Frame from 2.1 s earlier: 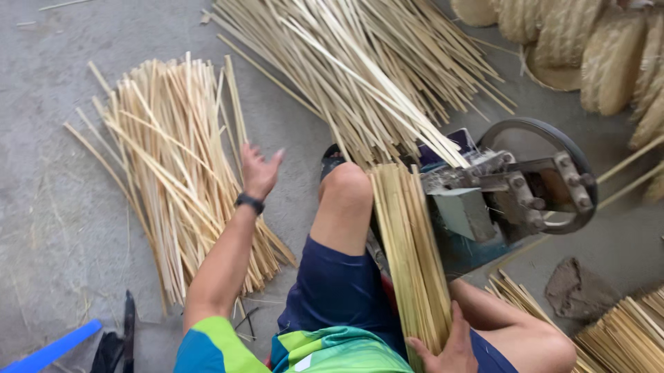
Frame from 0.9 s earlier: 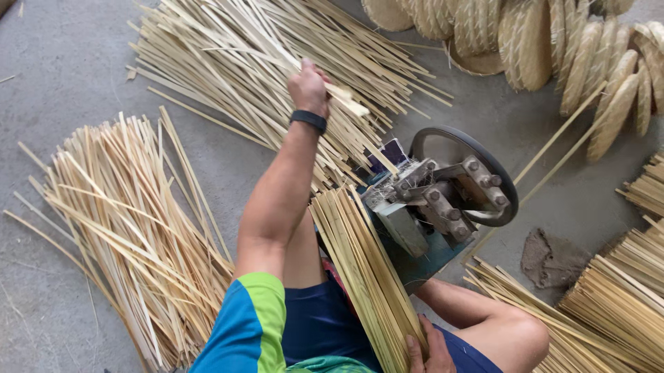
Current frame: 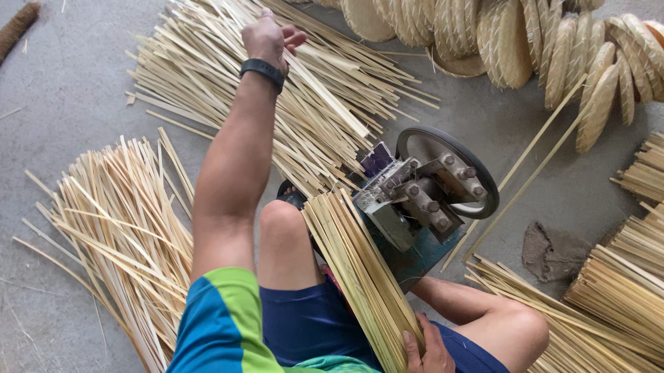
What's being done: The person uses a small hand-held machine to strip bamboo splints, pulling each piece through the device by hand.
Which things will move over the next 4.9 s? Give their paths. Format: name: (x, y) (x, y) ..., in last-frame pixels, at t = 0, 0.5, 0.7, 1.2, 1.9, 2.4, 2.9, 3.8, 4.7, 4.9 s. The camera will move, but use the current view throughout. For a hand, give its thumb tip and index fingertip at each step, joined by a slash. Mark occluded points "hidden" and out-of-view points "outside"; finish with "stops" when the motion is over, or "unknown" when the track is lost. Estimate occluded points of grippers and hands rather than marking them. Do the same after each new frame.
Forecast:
pale bamboo splint: (265, 21) (467, 175) (544, 155) (499, 109) stops
thin bamboo splint: hidden hidden hidden (433, 323) (526, 298) (457, 230) (371, 141) hidden hidden hidden
thin bamboo splint: hidden hidden hidden hidden hidden hidden hidden (485, 275) (373, 139) (357, 135)
thin bamboo splint: hidden hidden hidden hidden hidden hidden hidden hidden (402, 292) (462, 320)
left hand: (262, 2)/(281, 17) (499, 54)/(505, 82) (589, 77)/(567, 73) (483, 103)/(484, 72) (323, 112)/(323, 107) (354, 105)/(340, 96) (354, 109)/(365, 105) (347, 102)/(355, 105) (353, 108)/(367, 111) (337, 100)/(353, 104)
right hand: (408, 331)/(419, 312) (402, 335)/(413, 314) (407, 339)/(417, 319) (443, 343)/(443, 330) (589, 349)/(593, 356) (530, 297)/(539, 298) (503, 286)/(511, 287) (518, 302)/(519, 311) (419, 313)/(419, 311) (486, 332)/(481, 329)

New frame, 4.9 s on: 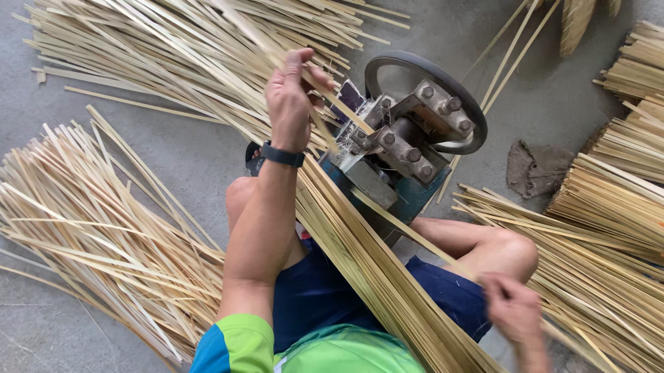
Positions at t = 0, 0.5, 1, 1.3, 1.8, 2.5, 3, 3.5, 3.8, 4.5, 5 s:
bunch of shaved bamboo splints: (280, 60) (279, 62) (297, 61) (304, 60) (266, 56) (294, 60) (296, 60) (288, 58) (261, 56) (294, 61) (300, 62)
thin bamboo splint: (462, 269) (488, 226) (443, 189) (343, 95) hidden hidden hidden hidden hidden hidden hidden
thin bamboo splint: hidden hidden hidden hidden (525, 266) (465, 208) (346, 102) (336, 92) hidden hidden hidden
thin bamboo splint: hidden hidden hidden hidden hidden hidden hidden (426, 250) (491, 273) (464, 205) (347, 101)
left hand: (294, 55)/(315, 55) (291, 50)/(314, 53) (311, 57)/(334, 61) (317, 60)/(339, 63) (267, 52)/(296, 49) (309, 58)/(331, 67) (309, 55)/(335, 62) (300, 49)/(325, 56) (267, 43)/(298, 48) (312, 60)/(330, 70) (313, 56)/(337, 66)
right hand: (486, 279)/(481, 275) (513, 242)/(516, 244) (507, 242)/(518, 245) (415, 273)/(414, 270) (565, 292)/(562, 295) (536, 257)/(545, 267) (415, 275)/(416, 270) (443, 264)/(443, 259) (526, 292)/(527, 286) (520, 246)/(531, 253) (437, 259)/(440, 253)

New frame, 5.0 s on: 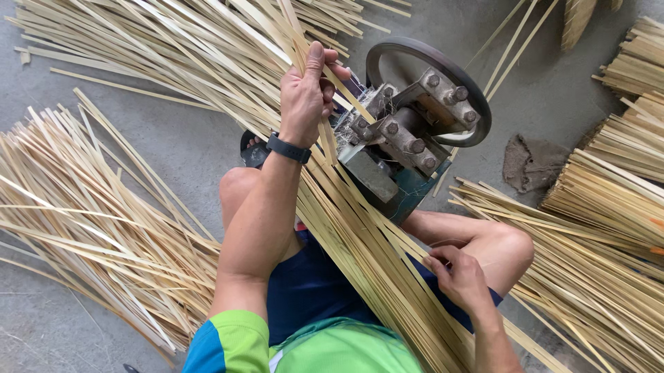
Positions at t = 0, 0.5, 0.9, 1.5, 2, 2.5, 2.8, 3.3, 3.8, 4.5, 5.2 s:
bunch of shaved bamboo splints: (300, 54) (252, 45) (280, 53) (293, 52) (253, 45) (281, 52) (293, 51) (294, 54) (264, 46) (289, 52) (278, 46)
thin bamboo splint: (417, 249) (521, 262) (486, 220) (350, 102) (318, 106) hidden hidden hidden hidden hidden hidden
thin bamboo splint: hidden (465, 299) (465, 299) (465, 299) (520, 276) (479, 212) (434, 182) (336, 90) hidden hidden hidden
thin bamboo splint: hidden hidden hidden hidden hidden hidden hidden (398, 246) (531, 253) (441, 187) (329, 82)
left hand: (314, 48)/(338, 59) (249, 32)/(283, 36) (305, 46)/(313, 51) (313, 45)/(334, 59) (260, 31)/(290, 40) (313, 53)/(317, 51) (311, 47)/(330, 56) (312, 46)/(332, 56) (271, 35)/(300, 44) (305, 45)/(327, 57) (294, 37)/(318, 52)
right hand: (433, 257)/(436, 251) (562, 298)/(563, 295) (524, 254)/(532, 257) (471, 247)/(472, 244) (565, 294)/(567, 296) (536, 254)/(540, 258) (524, 247)/(532, 251) (417, 268)/(420, 263) (576, 293)/(580, 295) (519, 248)/(531, 251) (469, 278)/(472, 274)

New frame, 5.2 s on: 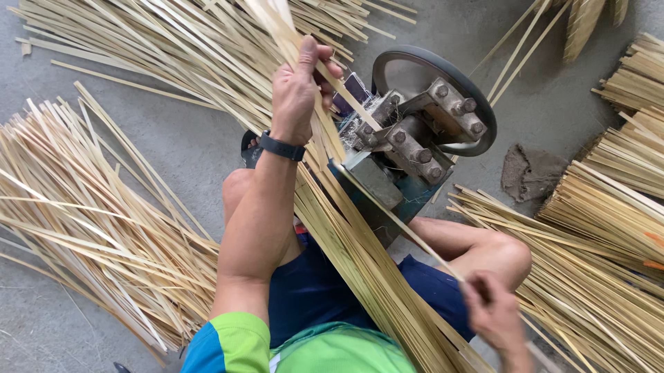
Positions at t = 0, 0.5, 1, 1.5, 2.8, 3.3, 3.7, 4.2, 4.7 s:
bunch of shaved bamboo splints: (292, 52) (285, 58) (302, 57) (305, 56) (292, 56) (301, 58) (300, 54) (277, 40) (295, 52)
thin bamboo splint: (446, 266) (517, 259) (489, 232) (445, 194) hidden hidden hidden hidden hidden
thin bamboo splint: hidden hidden hidden hidden (501, 243) (450, 198) (340, 93) (322, 87) hidden
thin bamboo splint: hidden hidden hidden hidden hidden hidden hidden (420, 263) (502, 250)
left hand: (308, 44)/(331, 59) (302, 42)/(316, 64) (331, 53)/(336, 56) (323, 48)/(340, 60) (316, 48)/(321, 52) (323, 51)/(336, 60) (319, 49)/(336, 59) (284, 26)/(316, 34) (319, 47)/(328, 53)
right hand: (469, 287)/(472, 283) (546, 280)/(551, 292) (508, 252)/(514, 248) (507, 240)/(517, 244) (537, 275)/(544, 278) (533, 262)/(541, 264) (407, 287)/(408, 276) (436, 285)/(440, 277) (536, 274)/(535, 274)

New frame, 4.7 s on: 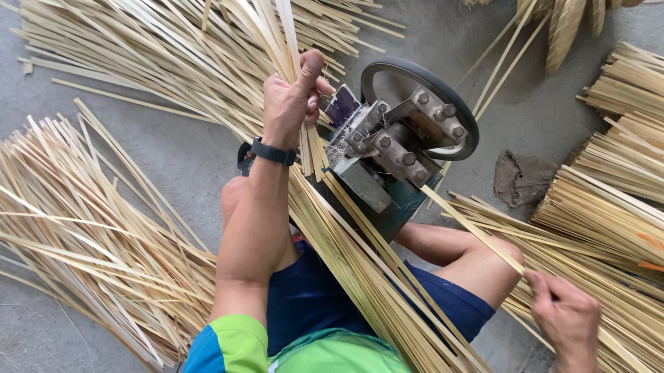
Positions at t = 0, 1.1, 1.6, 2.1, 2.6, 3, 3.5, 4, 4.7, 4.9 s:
bunch of shaved bamboo splints: (288, 62) (300, 63) (273, 61) (285, 62) (293, 61) (298, 64) (287, 62) (285, 60) (297, 67) (297, 62)
thin bamboo splint: (498, 250) (339, 104) hidden hidden hidden hidden hidden hidden hidden hidden
thin bamboo splint: hidden (409, 267) (518, 265) (501, 241) (446, 205) (347, 113) (329, 98) hidden hidden hidden
thin bamboo splint: hidden hidden hidden hidden hidden hidden (432, 264) (505, 253) (461, 217) (440, 202)
left hand: (311, 56)/(321, 61) (318, 58)/(333, 71) (283, 46)/(307, 61) (306, 57)/(315, 78) (315, 59)/(326, 78) (321, 60)/(332, 74) (306, 55)/(323, 68) (300, 52)/(316, 67) (322, 64)/(329, 72) (317, 60)/(326, 67)
right hand: (532, 272)/(532, 272) (422, 276)/(422, 271) (537, 287)/(540, 281) (533, 272)/(542, 267) (495, 248)/(508, 245) (450, 250)/(467, 229) (444, 274)/(443, 269) (530, 269)/(534, 278) (484, 225)/(488, 227) (496, 237)/(502, 241)

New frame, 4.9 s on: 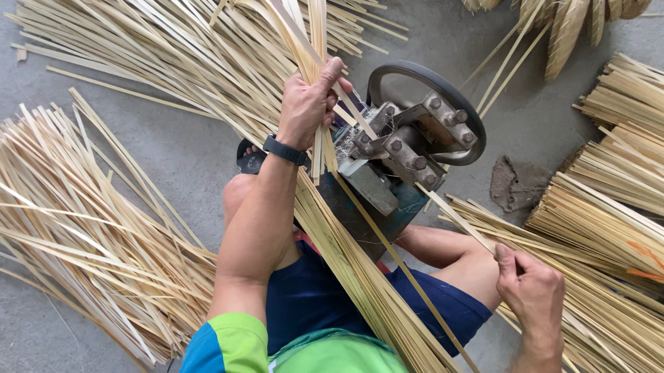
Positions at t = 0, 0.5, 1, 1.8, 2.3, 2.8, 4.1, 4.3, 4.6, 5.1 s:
bunch of shaved bamboo splints: (312, 62) (319, 62) (294, 57) (298, 64) (306, 58) (286, 59) (320, 63) (290, 57) (282, 58) (304, 59)
thin bamboo splint: (446, 208) (354, 106) hidden hidden hidden hidden hidden hidden hidden hidden
thin bamboo splint: (412, 279) (412, 273) (502, 262) (439, 203) (349, 101) hidden hidden hidden hidden hidden
thin bamboo splint: hidden hidden hidden hidden hidden (508, 282) (354, 117) (336, 111) hidden hidden
thin bamboo splint: hidden hidden hidden hidden hidden (404, 291) (397, 278) (462, 289) (516, 290) (480, 235)
left hand: (333, 61)/(340, 69) (333, 62)/(348, 74) (302, 49)/(324, 63) (329, 61)/(330, 61) (328, 56)/(338, 70) (312, 49)/(315, 64) (341, 66)/(348, 75) (312, 54)/(326, 68) (305, 49)/(313, 49) (336, 71)/(329, 59)
right hand: (498, 245)/(503, 249) (424, 282)/(424, 278) (531, 287)/(537, 283) (461, 259)/(471, 252) (402, 301)/(403, 294) (532, 309)/(536, 298) (415, 291)/(413, 289) (487, 298)/(484, 296) (553, 303)/(552, 320) (523, 269)/(528, 275)

